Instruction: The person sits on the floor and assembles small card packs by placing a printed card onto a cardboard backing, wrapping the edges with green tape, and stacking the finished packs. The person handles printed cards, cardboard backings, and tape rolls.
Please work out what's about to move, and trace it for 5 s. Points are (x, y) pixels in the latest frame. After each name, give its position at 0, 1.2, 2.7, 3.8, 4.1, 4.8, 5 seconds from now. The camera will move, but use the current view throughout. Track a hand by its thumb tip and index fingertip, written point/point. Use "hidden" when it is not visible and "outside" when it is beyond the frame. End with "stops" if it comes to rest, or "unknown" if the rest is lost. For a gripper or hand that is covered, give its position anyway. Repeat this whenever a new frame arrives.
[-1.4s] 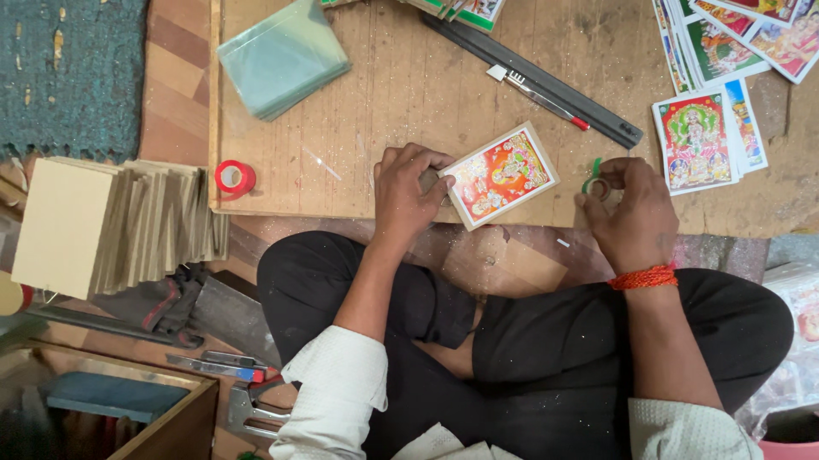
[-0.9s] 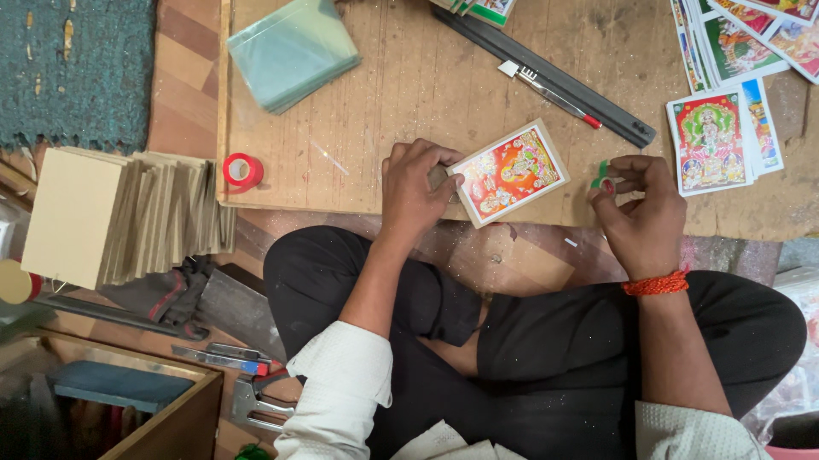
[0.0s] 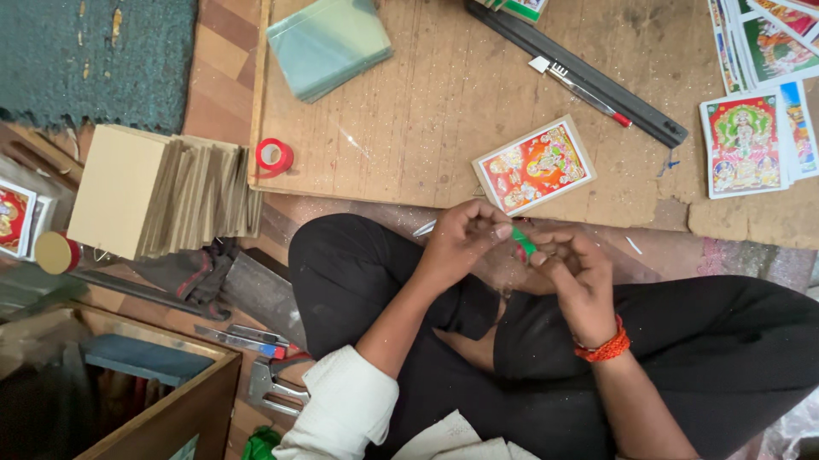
thin clear glass strip: (354, 143) (354, 143) hidden hidden (391, 132) (495, 226) (496, 226)
left hand: (507, 229)/(503, 225) (475, 166)/(470, 162) (423, 143)/(417, 117) (393, 153)/(408, 147) (379, 136)/(381, 127) (491, 225)/(499, 212) (483, 228)/(490, 216)
right hand: (541, 257)/(539, 237) (507, 248)/(508, 231) (512, 245)/(510, 216) (516, 239)/(526, 203) (518, 239)/(527, 203) (523, 237)/(528, 199) (528, 234)/(527, 199)

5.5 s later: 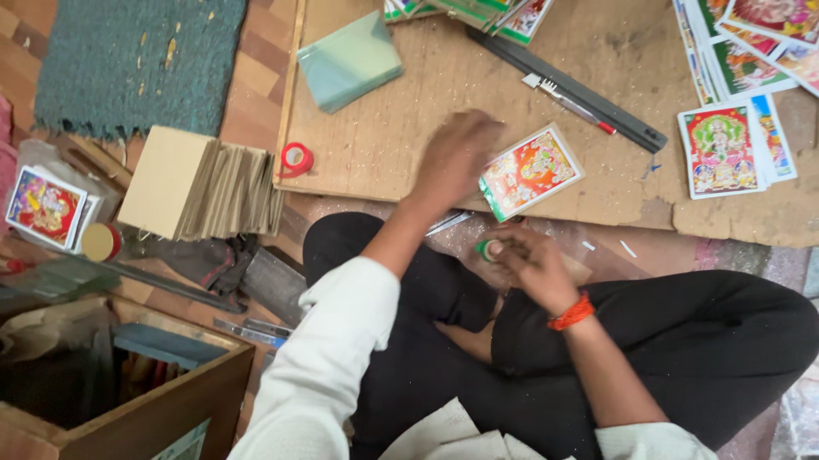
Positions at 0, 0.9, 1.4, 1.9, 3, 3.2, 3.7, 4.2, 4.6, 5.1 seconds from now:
green tape roll: (490, 249) (586, 235) (552, 234) (531, 245) (535, 251) (529, 251) (529, 251) (527, 249) hidden hidden
left hand: (488, 157)/(500, 130) (491, 195)/(470, 146) (535, 251)/(534, 231) (510, 241)/(515, 239) (483, 180)/(477, 178) (487, 180)/(481, 180) (486, 182)/(480, 180) (472, 187)/(474, 159) (496, 217)/(478, 176) (500, 216)/(481, 176)
right hand: (496, 250)/(489, 236) (595, 236)/(587, 226) (553, 239)/(561, 225) (543, 256)/(546, 246) (524, 251)/(529, 245) (525, 254)/(528, 244) (522, 254)/(521, 237) (526, 259)/(520, 241) (540, 203)/(577, 145) (513, 238)/(528, 173)

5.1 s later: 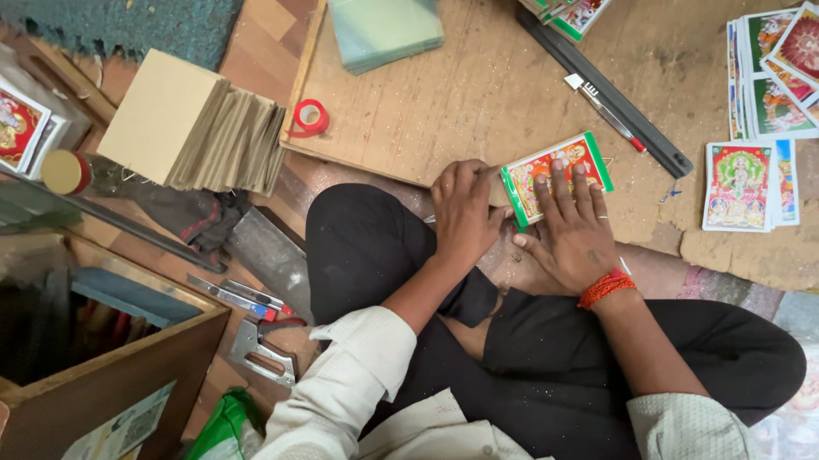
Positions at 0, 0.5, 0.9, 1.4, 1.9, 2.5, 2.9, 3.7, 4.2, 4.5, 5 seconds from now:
orange deity card with cardboard backing: (555, 178) (555, 177) (557, 178) (556, 176) (552, 177) (550, 176) (549, 175) (547, 175) (544, 175) (544, 175) (553, 111)
green tape roll: hidden hidden hidden hidden (527, 236) (526, 229) (526, 234) (535, 231) (549, 233) (597, 244) (597, 230)
left hand: (506, 212)/(496, 169) (515, 194)/(504, 165) (504, 166)/(502, 163) (524, 221)/(507, 159) (485, 163)/(467, 120) (461, 124)/(460, 122) (467, 193)/(477, 175) (473, 243)/(487, 232) (459, 163)/(478, 146) (421, 135)/(430, 113) (530, 164)/(539, 90)
right hand: (515, 237)/(543, 174) (516, 239)/(531, 179) (513, 247)/(533, 179) (518, 249)/(530, 174) (510, 238)/(559, 197) (517, 231)/(550, 189) (518, 235)/(544, 189) (533, 231)/(540, 191) (551, 234)/(556, 205) (600, 244)/(612, 214) (599, 230)/(609, 206)

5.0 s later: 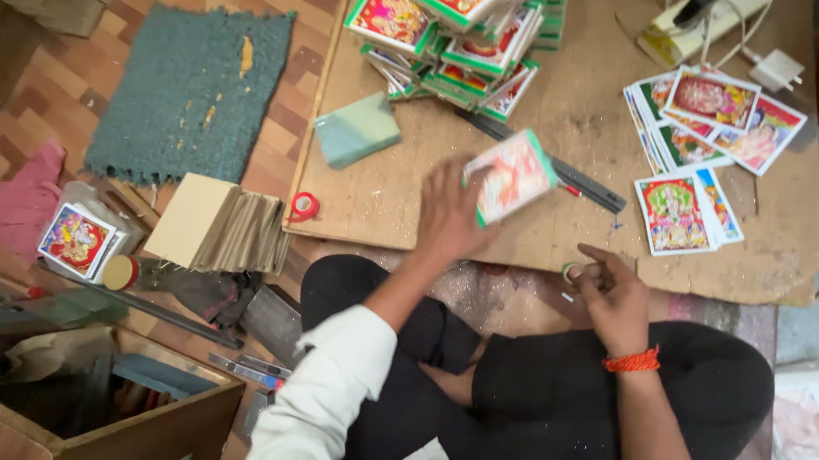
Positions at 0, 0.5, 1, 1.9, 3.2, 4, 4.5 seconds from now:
orange deity card with cardboard backing: (509, 176) outside outside hidden hidden hidden hidden
green tape roll: (573, 273) (577, 271) (593, 252) (593, 252) hidden hidden hidden
red and green deity card: (674, 213) (674, 213) (670, 213) (719, 185) (499, 229) stops
brown cardboard backing: (191, 221) (191, 221) (197, 209) (503, 219) (497, 229) (499, 229) (504, 232)
left hand: (497, 222)/(486, 162) (472, 54)/(441, 2) (225, 222)/(177, 209) (509, 250)/(489, 218) (469, 247)/(459, 220) stops
right hand: (575, 273)/(580, 250) (580, 271)/(584, 255) (670, 227)/(687, 209) (723, 219)/(741, 220) (527, 205)/(535, 193) (548, 224)/(556, 215) (550, 222)/(558, 215)

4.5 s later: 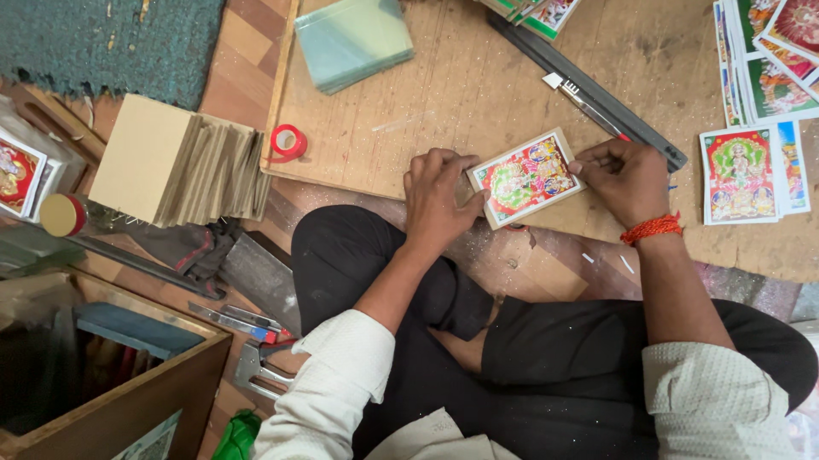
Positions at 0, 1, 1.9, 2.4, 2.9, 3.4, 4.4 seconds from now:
green tape roll: hidden hidden (636, 214) (534, 256) (525, 259) (514, 259) (511, 256)
left hand: (483, 197)/(475, 160) (484, 195)/(472, 158) (448, 168)/(450, 152) (531, 272)/(530, 255) (512, 260)/(512, 251) (473, 174)/(469, 172) (488, 201)/(473, 154)
right hand: (573, 167)/(584, 158) (572, 167)/(583, 160) (650, 212)/(657, 199) (546, 260)/(551, 246) (528, 265)/(540, 258) (508, 260)/(507, 241) (504, 258)/(501, 232)

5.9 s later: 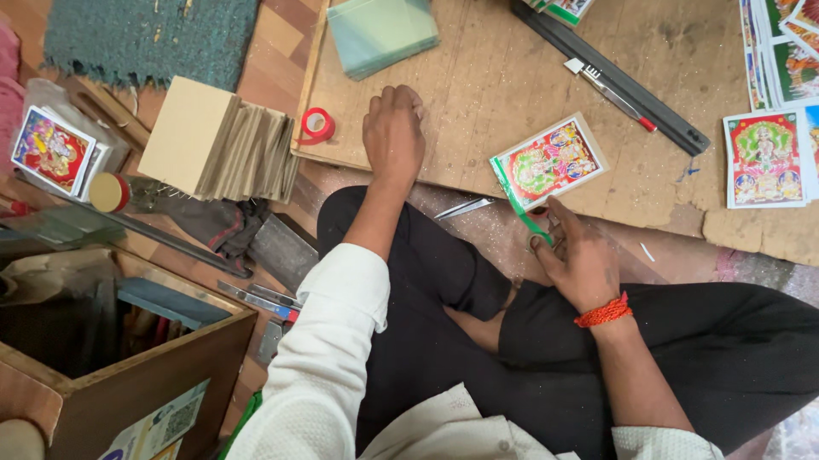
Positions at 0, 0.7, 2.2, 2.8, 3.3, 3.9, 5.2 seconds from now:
green tape roll: (541, 241) (538, 243) (547, 240) (606, 229) (566, 215) (565, 223) (552, 250)
red and green deity card: (550, 162) (548, 164) (529, 170) (529, 162) (569, 185) (583, 178) (583, 178)
brown cardboard backing: (552, 162) (549, 164) (531, 169) (528, 162) (568, 186) (583, 179) (583, 179)
thin clear glass strip: (422, 112) (509, 218) hidden (415, 122) hidden hidden hidden
left hand: (413, 115)/(416, 102) (493, 227)/(505, 217) (468, 173)/(473, 153) (501, 146)/(491, 112) (514, 212)/(508, 168) (552, 239)/(550, 226) (526, 177)/(521, 173)
right hand: (534, 244)/(550, 199) (542, 243)/(549, 205) (562, 239)/(554, 207) (610, 231)/(599, 217) (574, 215)/(573, 197) (568, 226)/(575, 211) (545, 255)/(548, 238)

